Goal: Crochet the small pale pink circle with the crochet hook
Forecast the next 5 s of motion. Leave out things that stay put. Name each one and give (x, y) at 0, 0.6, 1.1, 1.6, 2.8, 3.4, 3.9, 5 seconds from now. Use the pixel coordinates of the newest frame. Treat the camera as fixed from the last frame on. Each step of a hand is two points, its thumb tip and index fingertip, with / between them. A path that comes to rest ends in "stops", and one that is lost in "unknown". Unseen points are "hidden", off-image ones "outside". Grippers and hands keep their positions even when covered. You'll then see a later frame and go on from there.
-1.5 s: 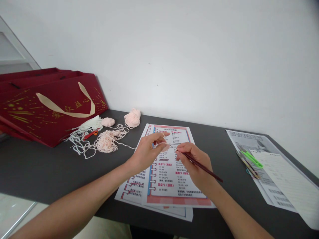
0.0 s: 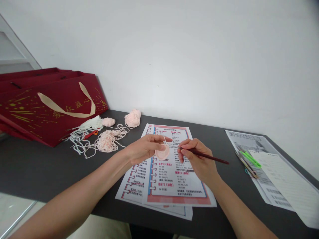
dark red crochet hook: (201, 155) (204, 156) (193, 149) (201, 152) (187, 175) (197, 165) (198, 150) (203, 157)
small pale pink crocheted circle: (162, 152) (158, 158) (166, 152) (166, 152) (168, 157) (165, 148) (167, 150) (162, 152)
left hand: (168, 148)/(173, 141) (164, 156)/(172, 151) (171, 147)/(174, 140) (172, 147)/(172, 139) (174, 151)/(174, 142) (168, 144)/(171, 137) (170, 146)/(171, 145) (167, 148)/(173, 139)
right hand: (182, 151)/(184, 151) (184, 157)/(186, 157) (182, 146)/(185, 147) (183, 148)/(185, 150) (174, 160)/(169, 162) (178, 153)/(178, 154) (182, 148)/(183, 150) (183, 151)/(185, 153)

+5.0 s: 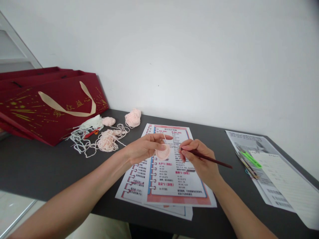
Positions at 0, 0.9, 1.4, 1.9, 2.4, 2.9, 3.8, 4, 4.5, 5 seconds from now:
dark red crochet hook: (203, 157) (199, 150) (202, 161) (187, 176) (188, 179) (197, 163) (194, 153) (183, 177) (201, 156) (204, 156)
small pale pink crocheted circle: (162, 151) (167, 151) (166, 151) (167, 150) (169, 156) (165, 147) (168, 154) (169, 157) (164, 150) (159, 155)
left hand: (168, 148)/(173, 138) (172, 147)/(174, 140) (172, 147)/(172, 139) (167, 146)/(170, 138) (174, 150)/(176, 142) (168, 144)/(170, 140) (175, 149)/(174, 136) (176, 150)/(175, 138) (169, 146)/(172, 137) (166, 152)/(173, 145)
right hand: (183, 151)/(185, 152) (183, 147)/(185, 148) (181, 152)/(183, 154) (175, 158)/(172, 160) (175, 160)/(169, 163) (179, 152)/(179, 153) (179, 149)/(180, 150) (174, 159)/(171, 160) (183, 150)/(185, 149) (185, 155)/(187, 155)

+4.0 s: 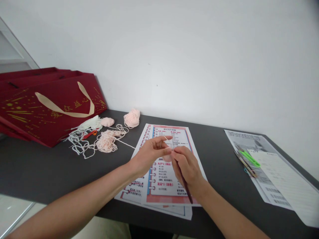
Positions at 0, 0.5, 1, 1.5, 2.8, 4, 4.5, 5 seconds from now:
dark red crochet hook: (182, 177) (200, 155) (203, 156) (195, 148) (187, 174) (199, 151) (181, 177) (200, 157)
small pale pink crocheted circle: (167, 157) (163, 150) (158, 155) (163, 153) (167, 157) (166, 148) (168, 156) (162, 150)
left hand: (175, 150)/(174, 138) (168, 146)/(171, 137) (164, 152)/(172, 145) (169, 150)/(173, 143) (174, 151)/(174, 141) (169, 145)/(168, 148) (174, 149)/(174, 140) (168, 146)/(172, 139)
right hand: (173, 159)/(169, 160) (182, 150)/(183, 149) (183, 155)/(186, 155) (184, 147)/(186, 148) (174, 160)/(169, 161) (180, 148)/(182, 150) (173, 160)/(169, 161) (181, 150)/(183, 151)

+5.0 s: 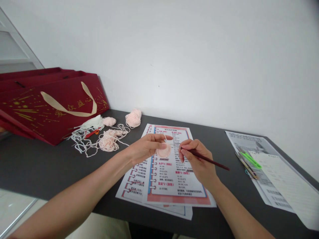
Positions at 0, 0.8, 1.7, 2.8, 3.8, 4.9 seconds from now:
dark red crochet hook: (201, 157) (197, 149) (200, 163) (178, 175) (199, 151) (202, 154)
left hand: (169, 146)/(173, 139) (169, 150)/(174, 143) (172, 147)/(173, 139) (173, 147)/(172, 138) (170, 144)/(170, 145) (169, 147)/(174, 139)
right hand: (182, 150)/(184, 151) (185, 148)/(188, 149) (180, 153)/(181, 155) (173, 159)/(166, 161) (182, 148)/(183, 149) (184, 151)/(185, 150)

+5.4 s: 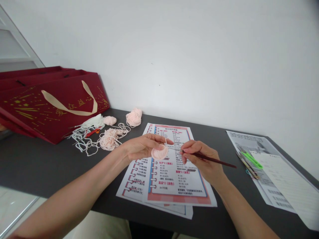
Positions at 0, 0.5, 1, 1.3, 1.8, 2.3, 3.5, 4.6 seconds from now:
dark red crochet hook: (206, 157) (199, 149) (204, 159) (200, 165) (188, 177) (200, 165) (200, 156) (199, 149)
small pale pink crocheted circle: (159, 153) (166, 149) (168, 149) (167, 150) (170, 156) (167, 147) (168, 151) (167, 150)
left hand: (166, 148)/(173, 143) (172, 145)/(175, 139) (173, 144)/(172, 142) (172, 144)/(173, 136) (176, 150)/(177, 141) (169, 143)/(170, 145) (173, 147)/(176, 138) (171, 146)/(174, 139)
right hand: (185, 155)/(187, 156) (185, 146)/(187, 148) (183, 149)/(186, 151) (180, 153)/(181, 154) (176, 160)/(169, 161) (180, 152)/(180, 153) (181, 150)/(183, 151) (186, 146)/(188, 147)

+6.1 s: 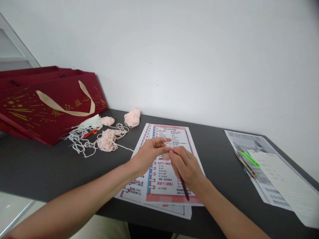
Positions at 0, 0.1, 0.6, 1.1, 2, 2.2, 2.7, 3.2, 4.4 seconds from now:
dark red crochet hook: (180, 176) (181, 179) (200, 157) (200, 158) (182, 177) (191, 176) (204, 153) (205, 153) (203, 166)
small pale pink crocheted circle: (166, 155) (167, 152) (165, 148) (165, 149) (167, 156) (168, 157) (161, 153) (159, 158) (166, 151)
left hand: (174, 148)/(174, 140) (172, 146)/(172, 138) (168, 144)/(168, 149) (168, 144)/(170, 145) (174, 148)/(174, 137) (173, 150)/(177, 142) (167, 148)/(174, 141) (166, 154)/(174, 148) (172, 146)/(173, 138)
right hand: (174, 158)/(167, 161) (172, 159)/(168, 162) (181, 149)/(182, 153) (181, 150)/(180, 154) (173, 158)/(170, 159) (175, 158)/(173, 158) (185, 150)/(186, 150) (187, 153)/(189, 154) (181, 153)/(183, 156)

